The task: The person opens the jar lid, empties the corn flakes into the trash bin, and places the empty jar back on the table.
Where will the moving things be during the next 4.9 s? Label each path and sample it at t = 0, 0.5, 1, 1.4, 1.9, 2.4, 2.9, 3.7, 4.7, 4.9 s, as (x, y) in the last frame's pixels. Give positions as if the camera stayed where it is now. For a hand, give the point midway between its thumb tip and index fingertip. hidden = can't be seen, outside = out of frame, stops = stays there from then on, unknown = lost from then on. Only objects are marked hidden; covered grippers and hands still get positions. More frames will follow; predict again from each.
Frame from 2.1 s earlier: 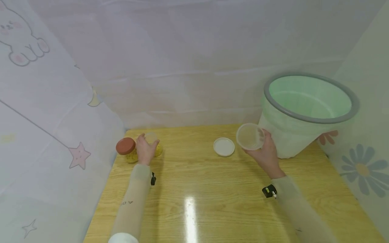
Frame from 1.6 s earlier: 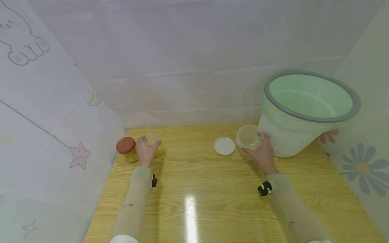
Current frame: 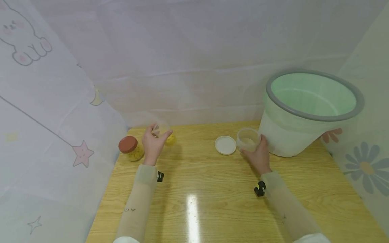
clear jar of corn flakes: (167, 136) (171, 135) (180, 139) (189, 143) (202, 146) (210, 149) (212, 153) (212, 151) (217, 149) (214, 151)
clear plastic jar lid: (160, 129) (165, 127) (174, 127) (183, 128) (197, 132) (206, 138) (209, 145) (209, 142) (214, 139) (210, 142)
left hand: (167, 127) (173, 126) (182, 126) (192, 128) (206, 132) (215, 137) (220, 146) (223, 143) (220, 140) (224, 141)
right hand: (256, 142) (254, 138) (240, 135) (227, 139) (210, 151) (208, 151) (209, 157) (209, 153) stops

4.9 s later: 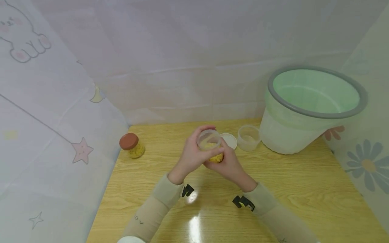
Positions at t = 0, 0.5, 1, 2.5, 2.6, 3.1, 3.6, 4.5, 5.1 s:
clear jar of corn flakes: (213, 149) (218, 146) (221, 145) (216, 149) (214, 150) (218, 148) (219, 147) (220, 148) (213, 152)
clear plastic jar lid: (209, 140) (215, 137) (218, 136) (212, 140) (210, 141) (213, 139) (214, 138) (215, 139) (208, 143)

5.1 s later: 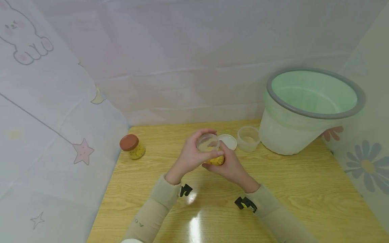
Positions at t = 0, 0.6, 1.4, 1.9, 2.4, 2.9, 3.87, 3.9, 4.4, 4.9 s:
clear jar of corn flakes: (213, 153) (216, 151) (222, 147) (231, 142) (260, 128) (301, 120) (368, 106) (368, 105) (366, 106) (361, 106)
clear plastic jar lid: (208, 143) (199, 137) (196, 137) (195, 141) (193, 143) (190, 144) stops
left hand: (223, 143) (214, 137) (209, 136) (205, 140) (202, 142) (198, 143) stops
right hand: (210, 155) (213, 157) (220, 152) (228, 146) (259, 130) (299, 119) (373, 100) (374, 100) (372, 99) (364, 101)

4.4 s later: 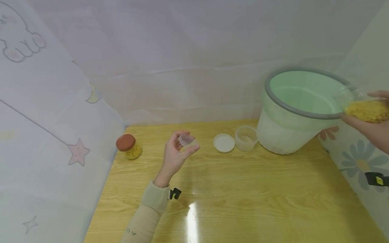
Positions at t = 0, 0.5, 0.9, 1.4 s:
clear jar of corn flakes: (363, 107) (358, 107) (358, 107) (354, 106)
right hand: (369, 100) (361, 102) (360, 103) (358, 104)

